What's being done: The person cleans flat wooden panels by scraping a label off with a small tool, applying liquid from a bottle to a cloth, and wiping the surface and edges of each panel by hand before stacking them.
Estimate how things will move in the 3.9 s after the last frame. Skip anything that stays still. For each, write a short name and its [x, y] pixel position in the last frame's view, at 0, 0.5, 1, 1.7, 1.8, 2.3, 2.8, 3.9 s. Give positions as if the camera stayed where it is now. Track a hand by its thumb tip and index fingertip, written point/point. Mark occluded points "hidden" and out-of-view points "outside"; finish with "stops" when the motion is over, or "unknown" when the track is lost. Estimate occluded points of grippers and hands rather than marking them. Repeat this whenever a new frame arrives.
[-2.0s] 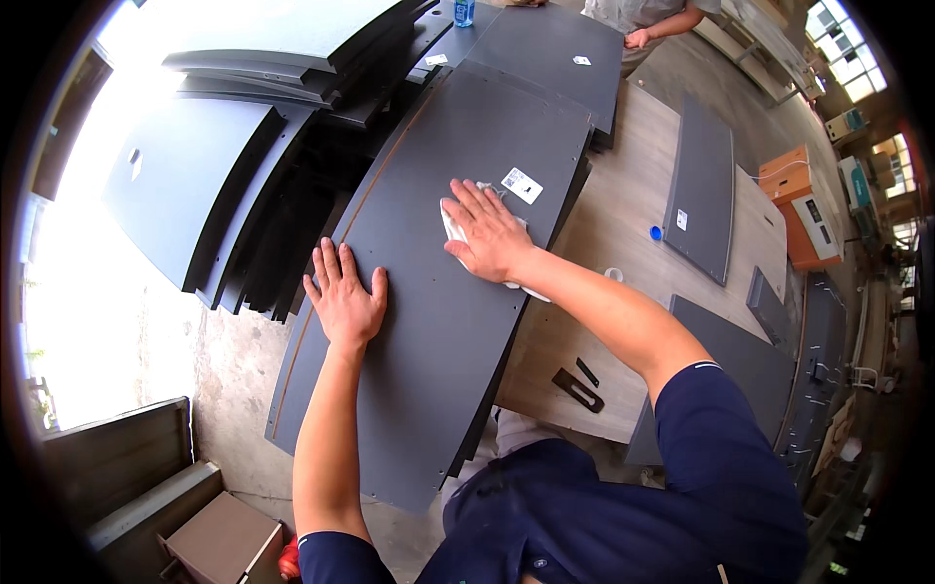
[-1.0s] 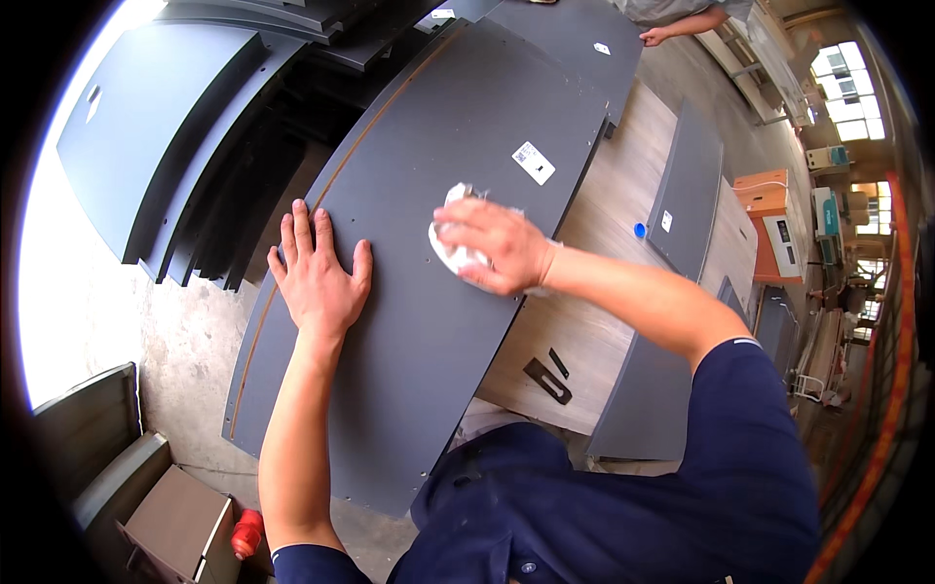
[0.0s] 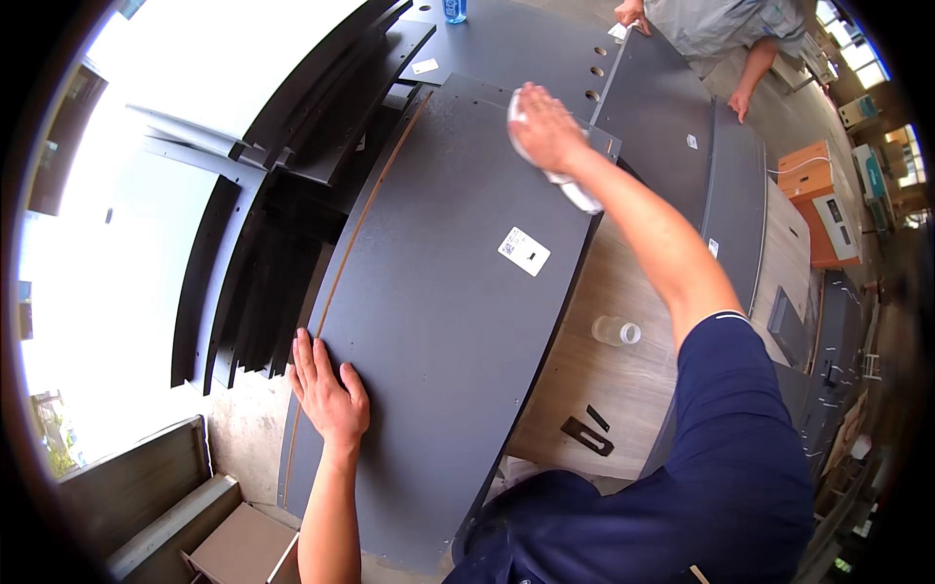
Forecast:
white cloth: [538, 139] [556, 236] [492, 326] [547, 281] [473, 389] [440, 425] [596, 399] [612, 313]
left hand: [343, 363]/[317, 336] [345, 349]/[317, 320] [331, 374]/[293, 352] [325, 389]/[291, 367] [325, 390]/[291, 368] [340, 431]/[302, 406] [451, 544]/[433, 514] [356, 511]/[347, 499]
right hand: [504, 127]/[516, 94] [534, 251]/[550, 194] [468, 369]/[475, 303] [506, 315]/[524, 255] [458, 422]/[458, 368] [429, 450]/[419, 408] [608, 391]/[602, 373] [594, 321]/[599, 309]

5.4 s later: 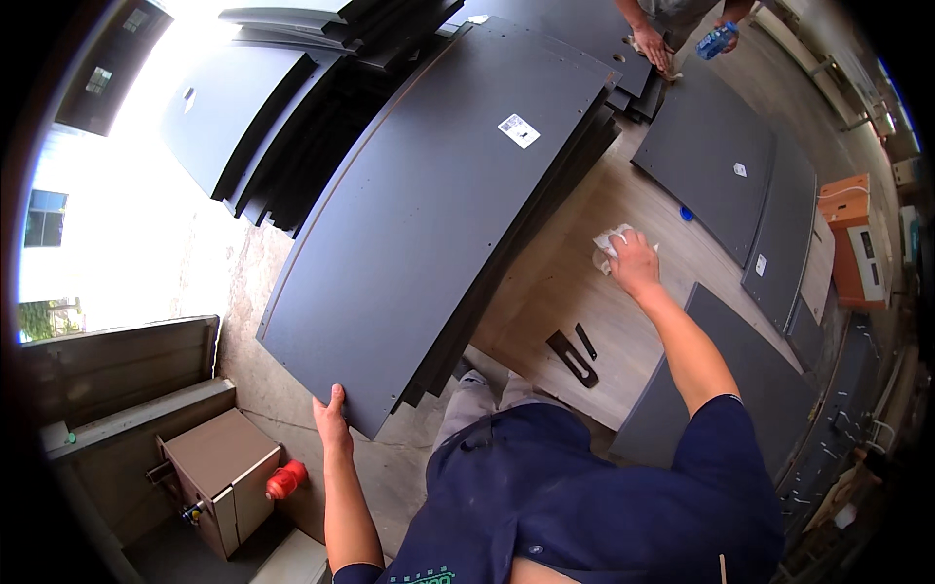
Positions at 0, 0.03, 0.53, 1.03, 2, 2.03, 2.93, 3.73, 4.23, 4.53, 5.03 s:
white cloth: [612, 244] [612, 244] [459, 187] [412, 265] [500, 187] [494, 189] [484, 191] [475, 190] [392, 170] [338, 223] [406, 106]
left hand: [336, 385]/[329, 375] [337, 384]/[329, 374] [346, 383]/[335, 373] [353, 385]/[341, 374] [349, 385]/[320, 375] [345, 384]/[309, 375] unknown
right hand: [608, 253]/[612, 240] [611, 249]/[615, 236] [465, 218]/[454, 186] [417, 315]/[411, 256] [470, 248]/[481, 195] [468, 245]/[480, 193] [485, 213]/[487, 174] [445, 244]/[456, 188] [368, 220]/[373, 172] [344, 249]/[333, 203] [403, 111]/[410, 76]

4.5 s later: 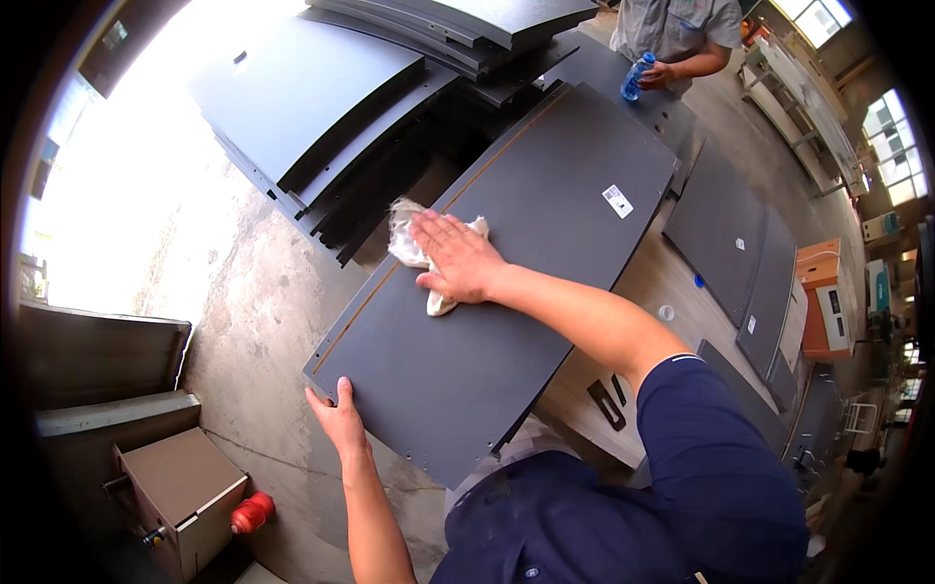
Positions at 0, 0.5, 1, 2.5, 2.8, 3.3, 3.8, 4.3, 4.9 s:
white cloth: [424, 248] [501, 144] [635, 140] [651, 161] [606, 230] [428, 455] [533, 360] [501, 358] [497, 362]
left hand: [338, 378]/[317, 381] [324, 382]/[308, 395] [318, 384]/[305, 399] [313, 378]/[308, 389] [318, 376]/[311, 384] [338, 371]/[330, 361] [460, 480]/[449, 453] [432, 440]/[432, 432] [433, 439]/[431, 437]
right hand: [426, 278]/[420, 226] [501, 149]/[508, 115] [621, 141]/[635, 120] [641, 167]/[654, 148] [582, 265]/[603, 222] [450, 488]/[425, 474] [548, 369]/[538, 344] [481, 399]/[478, 357] [498, 392]/[487, 366]

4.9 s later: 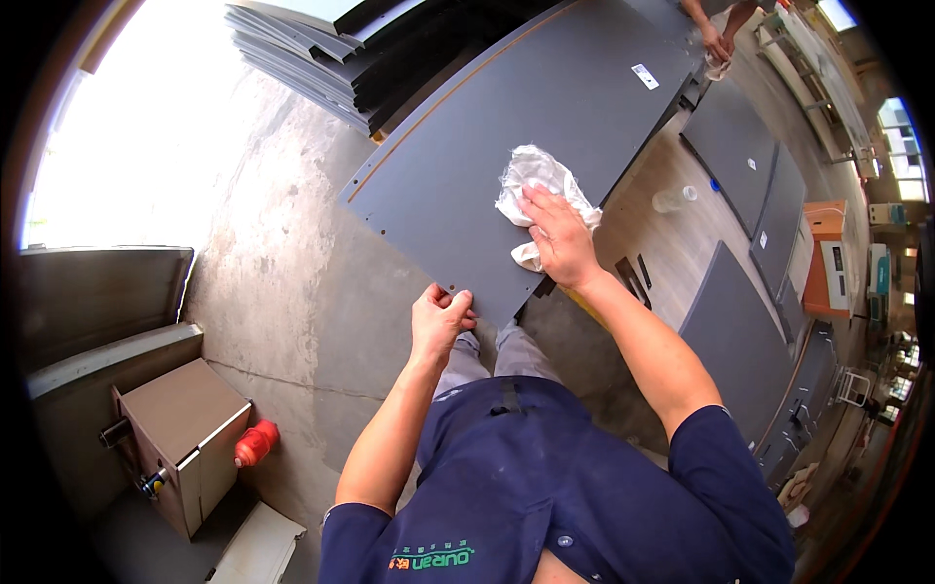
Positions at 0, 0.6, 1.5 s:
white cloth: [538, 197] [607, 203] [506, 350]
left hand: [468, 290]/[465, 291] [450, 288]/[443, 290] [427, 302]/[426, 286]
right hand: [539, 230]/[528, 200] [615, 168]/[611, 178] [516, 312]/[516, 312]

